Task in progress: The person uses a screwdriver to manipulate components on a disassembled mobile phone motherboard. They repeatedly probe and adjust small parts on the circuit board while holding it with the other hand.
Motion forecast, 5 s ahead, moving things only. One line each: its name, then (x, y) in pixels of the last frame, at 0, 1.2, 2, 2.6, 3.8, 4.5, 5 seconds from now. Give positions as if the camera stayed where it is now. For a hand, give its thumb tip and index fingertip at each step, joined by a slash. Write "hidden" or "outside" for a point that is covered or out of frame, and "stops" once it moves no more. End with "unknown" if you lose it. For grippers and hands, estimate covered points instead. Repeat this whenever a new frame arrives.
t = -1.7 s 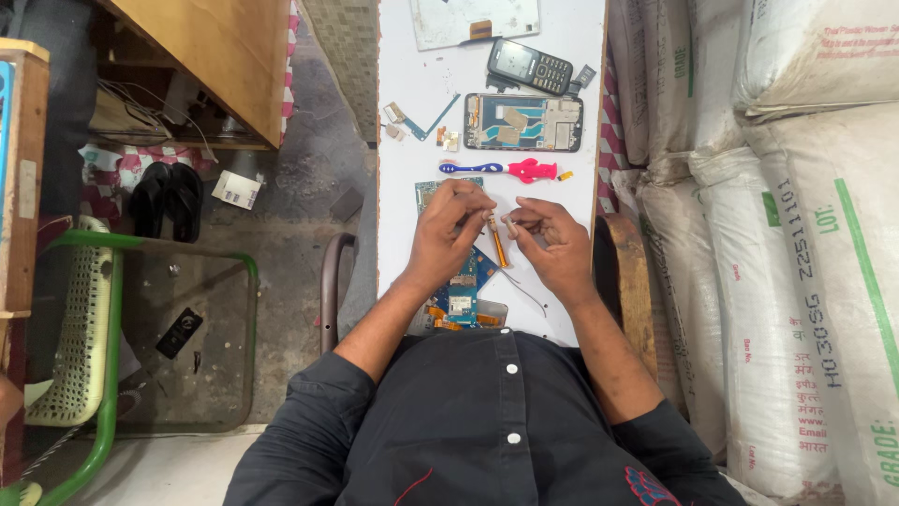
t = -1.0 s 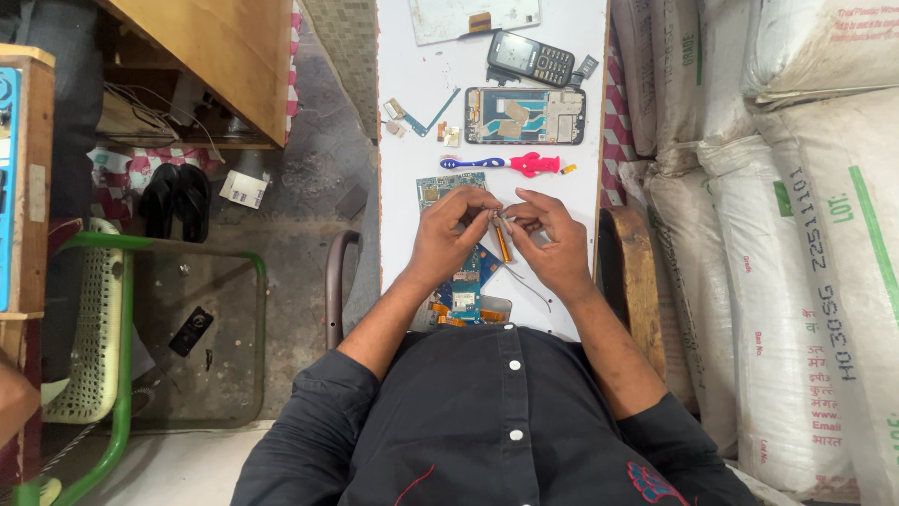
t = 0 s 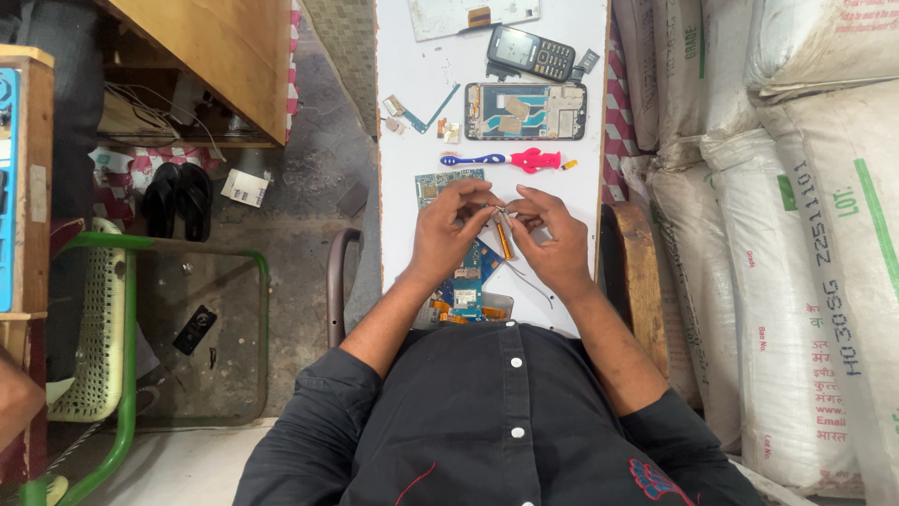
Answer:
left hand: (491, 210)/(485, 184) (492, 210)/(498, 197) (492, 215)/(496, 206) stops

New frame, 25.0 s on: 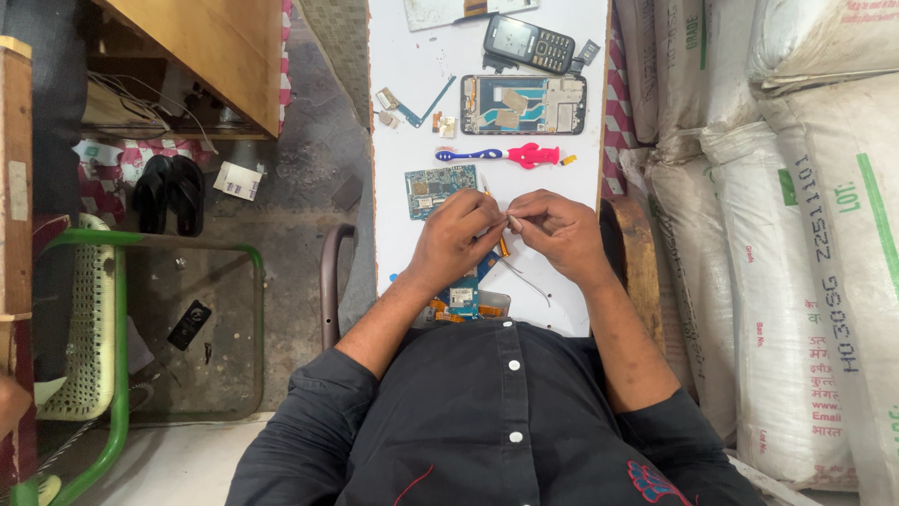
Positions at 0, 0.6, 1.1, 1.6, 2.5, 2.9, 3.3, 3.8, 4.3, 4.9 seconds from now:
small metal phone component: (507, 215) (507, 217) (507, 215) (508, 216) (509, 218) (510, 201) (487, 162) (451, 56) (444, 61) (444, 61)
left hand: (505, 226)/(497, 220) (503, 224)/(497, 221) (502, 222)/(499, 216) (504, 224)/(501, 215) (504, 230)/(501, 220) (504, 209)/(500, 201) (483, 168)/(480, 163) (448, 58)/(446, 53) (426, 68)/(428, 49) (406, 226)/(400, 201)
right hand: (516, 226)/(513, 216) (518, 224)/(512, 207) (518, 223)/(511, 212) (517, 221)/(508, 214) (517, 228)/(513, 222) (530, 204)/(520, 205) (522, 206)/(515, 209) (515, 215)/(513, 214) (514, 221)/(510, 219) (503, 226)/(509, 201)

